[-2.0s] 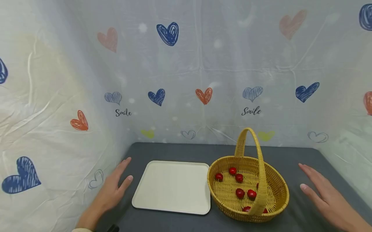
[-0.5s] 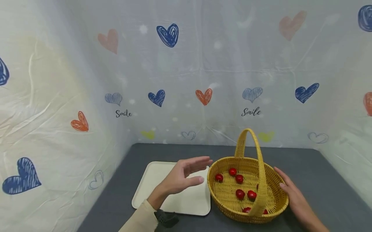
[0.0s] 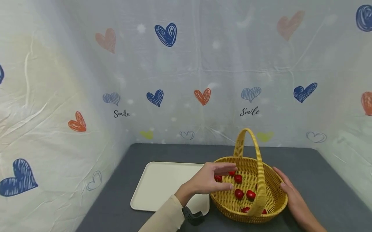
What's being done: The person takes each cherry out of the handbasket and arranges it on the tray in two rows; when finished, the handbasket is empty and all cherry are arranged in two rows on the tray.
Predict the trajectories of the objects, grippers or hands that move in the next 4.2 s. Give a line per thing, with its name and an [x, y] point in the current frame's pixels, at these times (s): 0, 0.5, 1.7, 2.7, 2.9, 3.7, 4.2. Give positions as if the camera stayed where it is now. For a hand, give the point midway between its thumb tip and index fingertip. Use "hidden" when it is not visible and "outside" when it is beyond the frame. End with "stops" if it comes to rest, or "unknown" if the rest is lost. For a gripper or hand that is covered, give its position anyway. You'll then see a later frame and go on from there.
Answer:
red cherry: [239, 194] [239, 194] [242, 186] [195, 158] [191, 159] [204, 167] [204, 168]
left hand: [235, 176] [244, 184] [242, 186] [194, 159] [190, 160] [204, 168] [205, 168]

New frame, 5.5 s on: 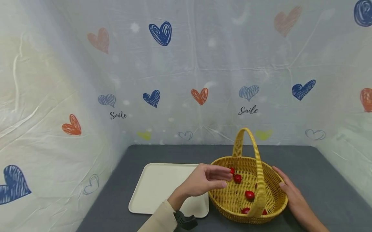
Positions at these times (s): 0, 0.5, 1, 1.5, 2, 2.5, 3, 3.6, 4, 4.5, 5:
red cherry: [246, 211] [246, 211] [247, 207] [248, 204] [248, 194] [252, 186] [237, 181] [199, 176] [180, 174] [176, 168] [181, 167]
left hand: [228, 179] [245, 210] [251, 211] [251, 206] [250, 197] [253, 187] [238, 180] [200, 176] [180, 175] [176, 169] [180, 168]

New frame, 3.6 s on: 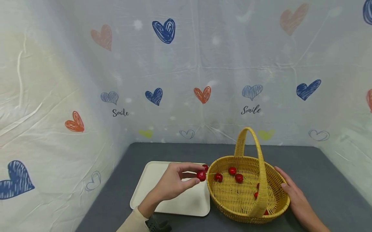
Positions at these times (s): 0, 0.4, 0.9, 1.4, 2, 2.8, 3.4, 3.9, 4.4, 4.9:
red cherry: [201, 175] [182, 173] [178, 167] [182, 165] [185, 165] [190, 168] stops
left hand: [201, 176] [182, 173] [177, 168] [182, 167] [185, 166] [190, 169] [196, 160] [233, 177] [259, 207] [259, 209]

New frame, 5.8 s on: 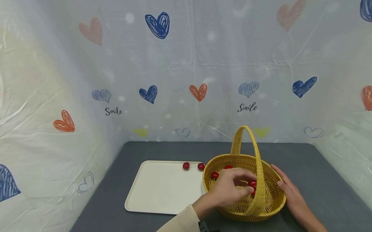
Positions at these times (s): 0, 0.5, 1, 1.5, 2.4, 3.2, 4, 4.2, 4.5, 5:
red cherry: [253, 184] [215, 170] [175, 154] [168, 158] [171, 163] hidden [169, 164] stops
left hand: [254, 184] [216, 170] [174, 155] [168, 159] [170, 163] [180, 154] [247, 179] [257, 184] [256, 194] [252, 202]

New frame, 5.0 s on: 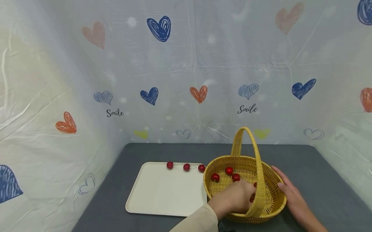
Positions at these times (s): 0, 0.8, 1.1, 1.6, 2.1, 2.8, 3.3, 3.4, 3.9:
red cherry: [252, 198] [253, 199] [253, 198] [253, 195] [254, 184] [190, 167] [151, 163] [150, 164] [153, 165]
left hand: [253, 204] [256, 204] [256, 200] [258, 201] [256, 184] [191, 167] [151, 165] [149, 165] [152, 166]

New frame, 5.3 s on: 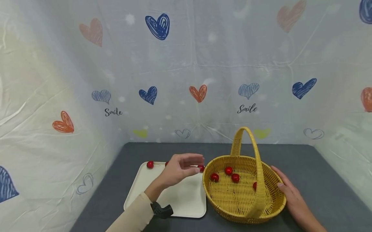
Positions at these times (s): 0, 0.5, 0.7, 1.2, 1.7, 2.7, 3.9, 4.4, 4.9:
red cherry: [255, 186] [255, 186] [255, 186] [252, 188] [250, 190] [222, 176] [179, 194] [193, 194] [195, 195]
left hand: [200, 164] [244, 176] [254, 183] [261, 192] [255, 199] [223, 178] [180, 196] [195, 197] [195, 196]

